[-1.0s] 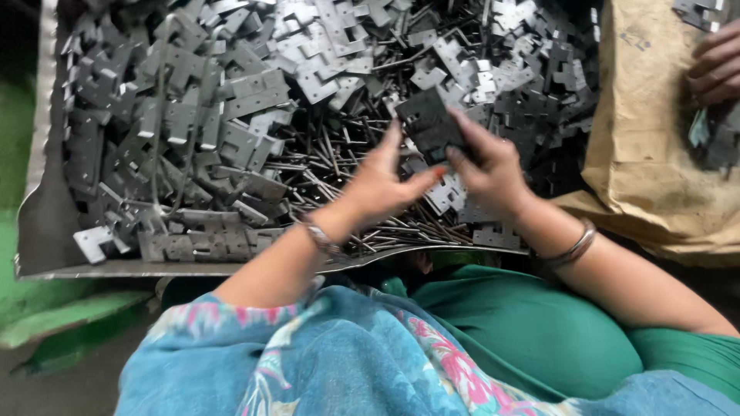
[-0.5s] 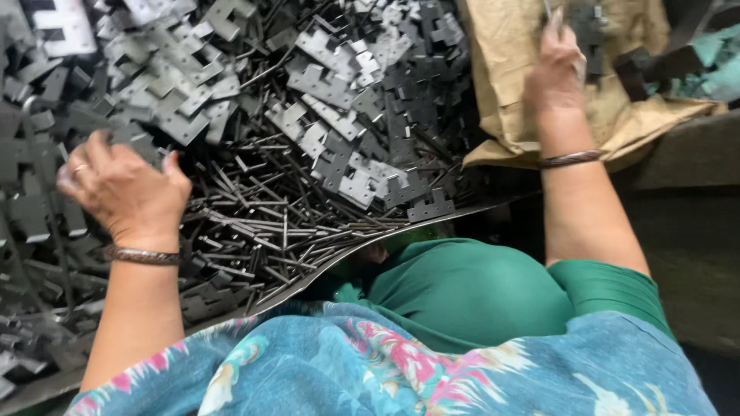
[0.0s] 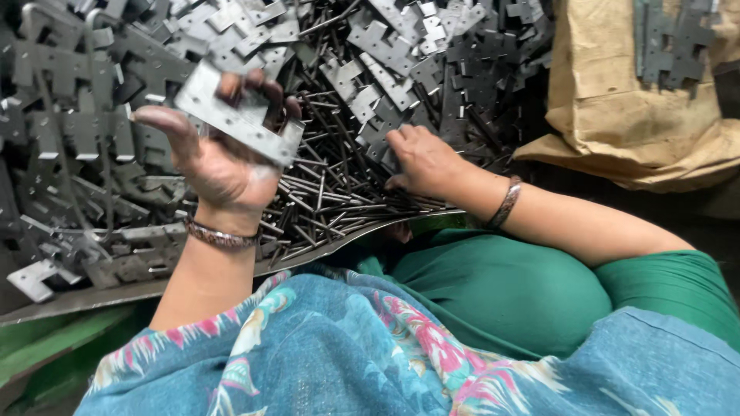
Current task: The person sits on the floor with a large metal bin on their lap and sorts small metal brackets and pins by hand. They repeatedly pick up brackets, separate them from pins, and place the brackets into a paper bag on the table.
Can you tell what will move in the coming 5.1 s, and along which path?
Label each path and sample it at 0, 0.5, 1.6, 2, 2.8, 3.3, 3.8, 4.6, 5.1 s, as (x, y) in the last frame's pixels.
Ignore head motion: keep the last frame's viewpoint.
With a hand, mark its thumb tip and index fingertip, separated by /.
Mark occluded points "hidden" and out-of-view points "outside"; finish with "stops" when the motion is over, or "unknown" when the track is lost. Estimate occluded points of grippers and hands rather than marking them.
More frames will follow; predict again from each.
shiny notched hinge bracket: (239, 116) (338, 197) (454, 46) (693, 69) (676, 60) (676, 60) (676, 60) (676, 60) hidden
dark notched hinge bracket: (393, 156) (401, 175) (463, 63) (693, 78) (682, 64) (682, 64) (682, 64) (682, 64) hidden
silver hinge bracket: hidden hidden hidden hidden (363, 187) (336, 164) (347, 155) (439, 81) (538, 70)
grey hinge bracket: hidden hidden (418, 171) (418, 171) (404, 160) (455, 121) (366, 169) (449, 91) (549, 79)
wide notched steel bracket: hidden (201, 95) (201, 95) (201, 95) (201, 95) (201, 95) (201, 95) (283, 142) (251, 154)
left hand: (247, 128)/(253, 115) (326, 192)/(338, 188) (241, 134)/(232, 112) (336, 188)/(352, 182) (349, 187)/(363, 172) (347, 174)/(355, 162) (327, 119)/(359, 126) (282, 132)/(271, 115) (225, 115)/(248, 103)
right hand: (390, 188)/(393, 144) (429, 160)/(415, 159) (466, 86)/(467, 46) (632, 54)/(657, 10) (408, 188)/(401, 137) (473, 127)/(453, 106) (370, 194)/(352, 148) (456, 111)/(447, 70) (672, 25)/outside

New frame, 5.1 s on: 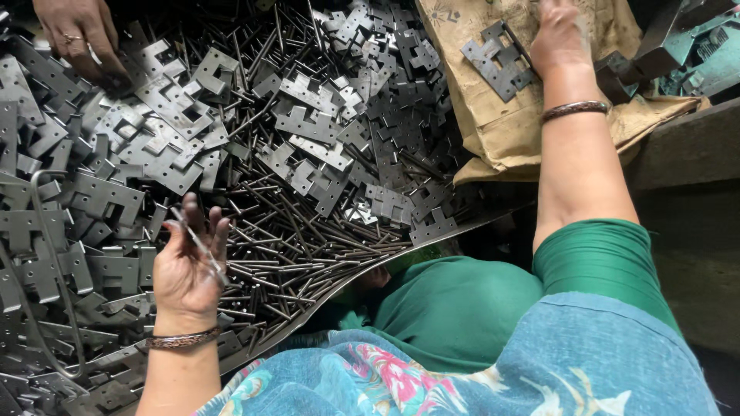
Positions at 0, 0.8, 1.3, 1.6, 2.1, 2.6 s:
silver hinge bracket: (434, 104) (556, 57) hidden hidden hidden hidden
grey hinge bracket: (444, 110) (561, 63) hidden hidden hidden hidden
wide notched steel bracket: (200, 244) (248, 254) (253, 252) (261, 256) (217, 259) (237, 260)
flat perforated hinge bracket: (498, 61) (495, 69) (524, 44) (524, 56) hidden hidden
small grey hinge bracket: (390, 205) (390, 205) (390, 205) (390, 205) (387, 204) (375, 209)
left hand: (161, 217)/(181, 201) (216, 228)/(246, 216) (256, 262)/(247, 237) (248, 260)/(258, 249) (250, 247)/(244, 246) (236, 237)/(239, 231)
right hand: (551, 29)/(545, 4) (497, 94)/(509, 86) (518, 59)/(526, 68) (406, 130)/(411, 121) (392, 219)/(383, 196) (397, 226)/(372, 190)

